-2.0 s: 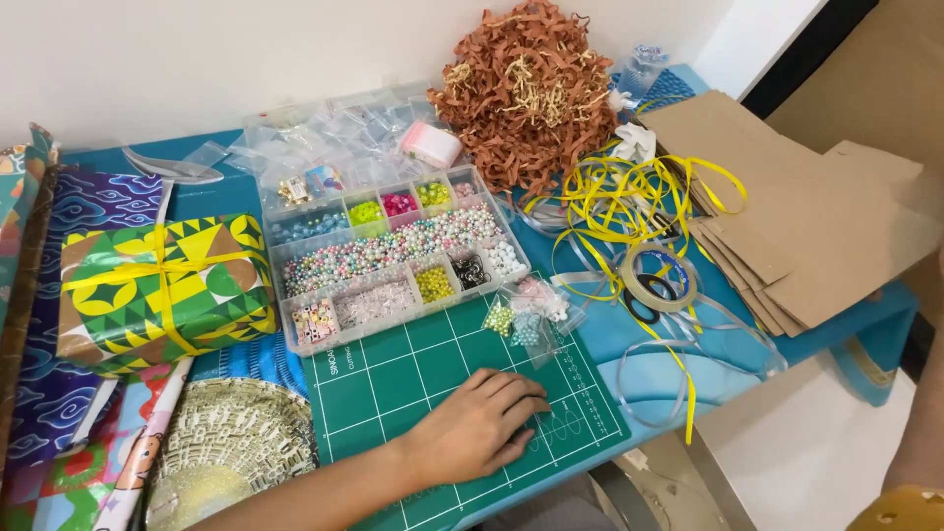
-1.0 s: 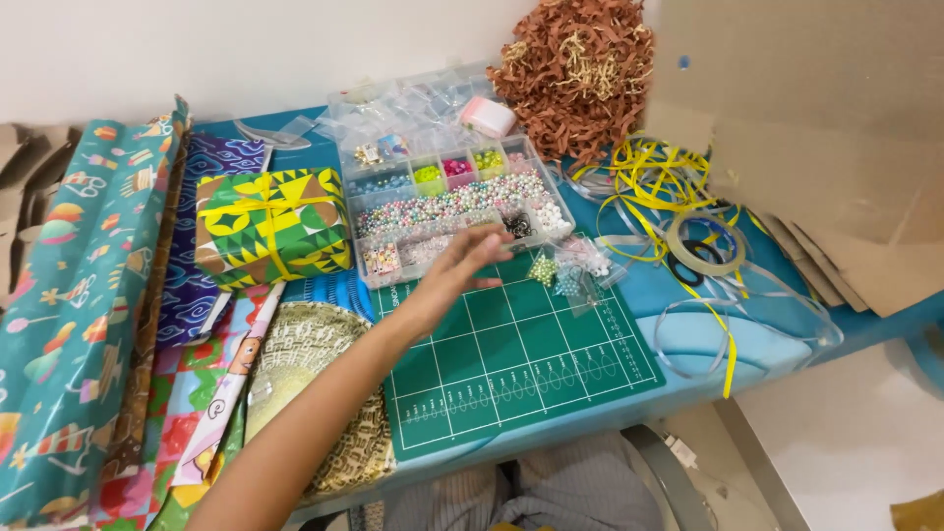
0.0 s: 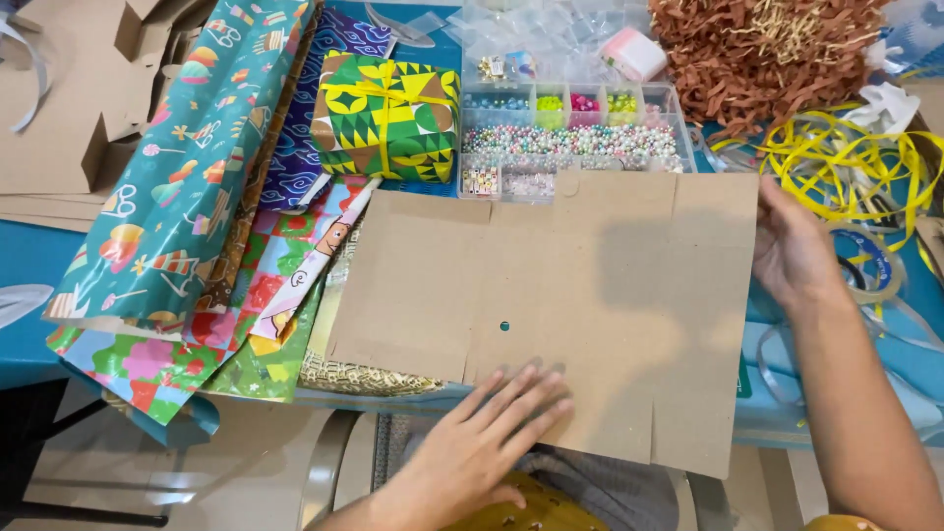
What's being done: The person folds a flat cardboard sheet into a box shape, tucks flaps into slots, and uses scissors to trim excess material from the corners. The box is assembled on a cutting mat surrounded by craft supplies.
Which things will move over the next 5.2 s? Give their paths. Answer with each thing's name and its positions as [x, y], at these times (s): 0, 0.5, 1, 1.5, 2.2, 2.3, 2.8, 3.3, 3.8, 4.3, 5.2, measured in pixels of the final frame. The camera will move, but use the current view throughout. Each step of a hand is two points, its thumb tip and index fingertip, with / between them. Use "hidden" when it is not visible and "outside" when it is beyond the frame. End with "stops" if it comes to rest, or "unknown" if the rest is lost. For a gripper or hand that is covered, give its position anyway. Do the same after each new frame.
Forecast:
brown cardboard box blank: [546, 302] [510, 327] [509, 308] [514, 310] [514, 317] [514, 315] [510, 312] [516, 319] [506, 324] [505, 300] [506, 302]
bunch of small clear bead bags: [681, 240] [680, 233] [710, 239] [724, 231] stops
left hand: [525, 489]/[555, 390] [532, 411]/[539, 383] [528, 396]/[540, 370] [535, 358]/[533, 329] [544, 357]/[567, 335] [551, 366]/[581, 339] [638, 403]/[660, 359] [635, 391]/[665, 360] [632, 423]/[650, 391] [623, 372]/[649, 334] [609, 330]/[594, 263]
right hand: [768, 182]/[737, 188] [693, 264]/[654, 242] [695, 259]/[688, 233] [692, 490]/[718, 376] [700, 373]/[722, 365] [699, 371]/[723, 366] [687, 362]/[734, 335] [631, 252]/[622, 212] [647, 239]/[657, 216] [628, 253]/[625, 243] [622, 317]/[618, 258]

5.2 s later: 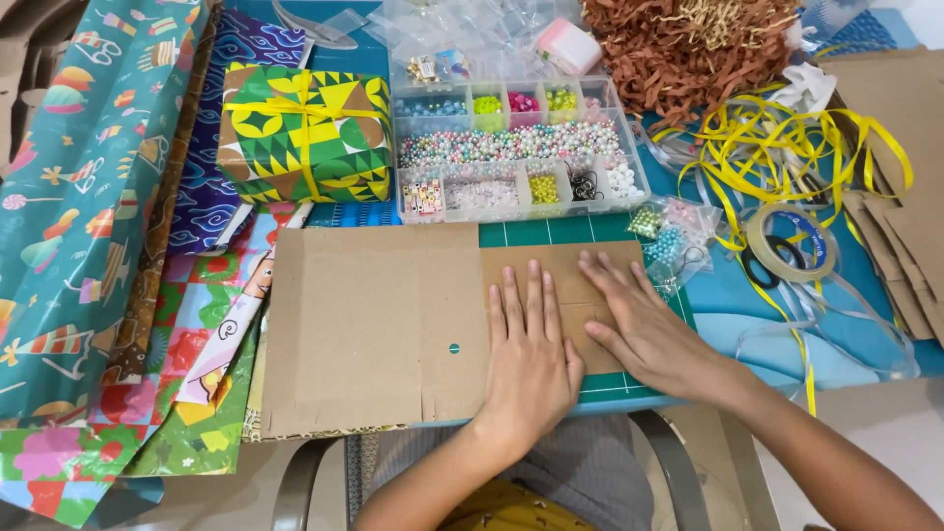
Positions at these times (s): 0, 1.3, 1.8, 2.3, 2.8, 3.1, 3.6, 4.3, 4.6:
left hand: [573, 339]/[551, 272] [485, 370]/[446, 297] [479, 352]/[428, 270] [509, 385]/[450, 278] [519, 332]/[511, 271] [536, 337]/[509, 273] [548, 347]/[544, 281] stops
right hand: [584, 326]/[575, 264] [498, 276]/[487, 251] [499, 308]/[466, 267] [531, 366]/[470, 267] [569, 306]/[548, 238] [638, 351]/[614, 246] [630, 316]/[627, 279] [694, 402]/[675, 275] [647, 331]/[648, 289]

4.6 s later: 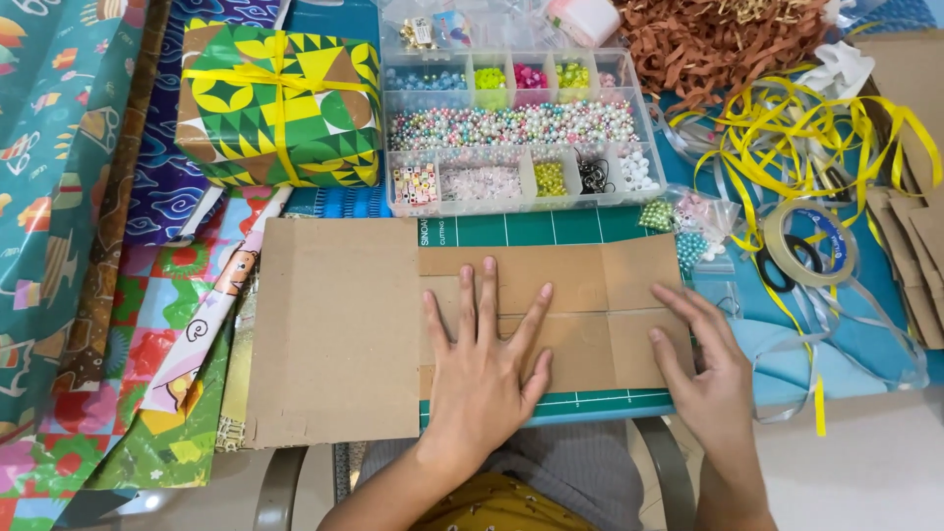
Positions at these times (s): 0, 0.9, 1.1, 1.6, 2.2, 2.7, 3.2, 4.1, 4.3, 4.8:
brown cardboard box blank: [472, 324] [469, 324] [463, 329] [461, 339] [477, 333] [474, 330] [470, 328] [454, 321] [444, 322] [439, 327]
left hand: [551, 351]/[550, 283] [555, 355]/[554, 284] [554, 355]/[553, 284] [590, 383]/[615, 342] [592, 380]/[607, 358] [593, 382]/[623, 340] [628, 435]/[627, 331] [611, 385]/[580, 291] [605, 389]/[578, 293] [571, 385]/[519, 282]
right hand: [657, 336]/[660, 291] [633, 310]/[640, 247] [646, 316]/[622, 249] [613, 295]/[618, 227] [651, 290]/[649, 222] [630, 272]/[638, 200] [674, 384]/[652, 271] [619, 296]/[609, 231] [585, 304]/[576, 238] [554, 390]/[569, 270]

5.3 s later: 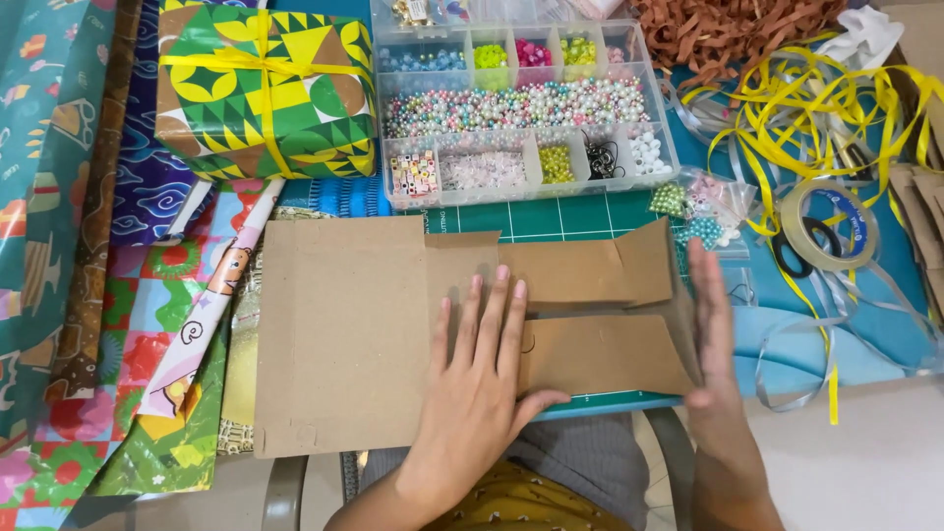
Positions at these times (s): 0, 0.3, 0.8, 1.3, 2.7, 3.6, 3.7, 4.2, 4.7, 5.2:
brown cardboard box blank: [472, 324] [480, 326] [480, 322] [480, 322] [474, 308] [449, 310] [453, 312] [453, 320] [459, 331] [468, 330]
left hand: [576, 395]/[525, 283] [581, 392]/[549, 290] [542, 350]/[540, 300] [568, 360]/[554, 295] [468, 380]/[439, 353] [441, 351]/[387, 299] [429, 363]/[341, 302] [383, 369]/[255, 319] [360, 367]/[318, 297] [291, 392]/[254, 416]
right hand: [689, 397]/[704, 256] [710, 370]/[757, 284] [665, 303]/[697, 230] [639, 335]/[657, 259] [517, 297]/[521, 287] [460, 389]/[416, 287] [459, 389]/[414, 291] [462, 397]/[415, 302] [462, 413]/[408, 320] [465, 413]/[412, 321]

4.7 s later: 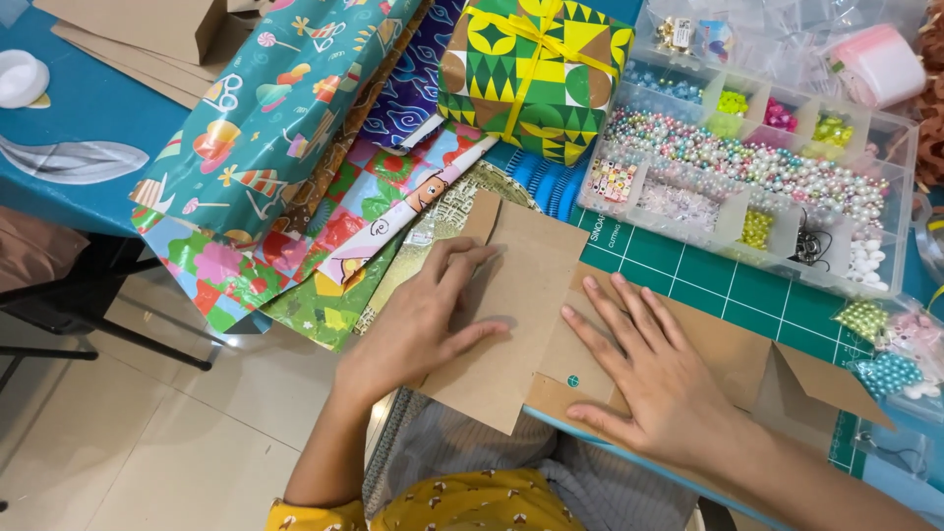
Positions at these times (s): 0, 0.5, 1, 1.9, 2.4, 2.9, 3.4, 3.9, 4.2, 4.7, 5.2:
brown cardboard box blank: [605, 339] [606, 343] [611, 343] [675, 364] [673, 377] [667, 375] [670, 365] [663, 363] [663, 362] [668, 356] [666, 351]
left hand: [507, 325]/[499, 251] [429, 317]/[394, 320] [437, 342]/[400, 294] [655, 447]/[686, 403] [657, 438]/[677, 384] [660, 403]/[672, 352] [665, 391]/[682, 311] [641, 378]/[622, 273] [636, 376]/[640, 282] [643, 381]/[664, 291] [671, 454]/[681, 310]
right hand: [565, 412]/[562, 307] [566, 414]/[563, 310] [565, 412]/[564, 309] [596, 411]/[585, 365] [641, 503]/[648, 430] [770, 436]/[854, 386] [702, 405]/[761, 334] [704, 409]/[780, 340] [706, 415]/[786, 350] [711, 377]/[774, 317] [702, 378]/[765, 314]

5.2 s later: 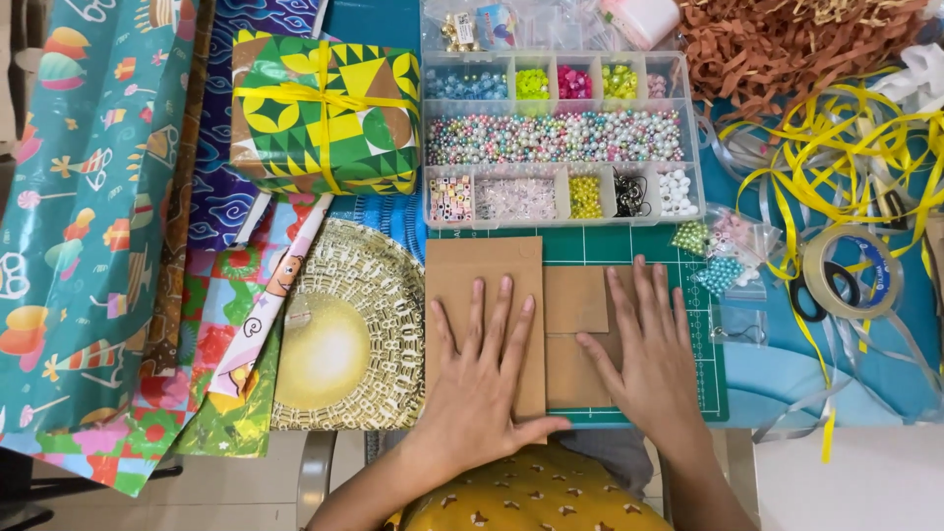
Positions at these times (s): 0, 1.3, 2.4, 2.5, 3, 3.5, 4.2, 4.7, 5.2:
brown cardboard box blank: [543, 332] [492, 340] [471, 352] stops
left hand: [572, 418]/[535, 302] [531, 421]/[541, 382] [574, 481]/[583, 419] [573, 474]/[578, 420] [589, 471]/[585, 422] [582, 450]/[600, 429] [575, 436]/[604, 421] [573, 442]/[610, 430] [600, 474]/[616, 423]
right hand: [581, 340]/[610, 268] [648, 350]/[655, 298] [623, 457]/[625, 400] [616, 467]/[615, 415] [607, 434]/[608, 429] [605, 435]/[612, 431] [605, 438]/[605, 450] [608, 442]/[609, 447] [623, 450]/[637, 449]

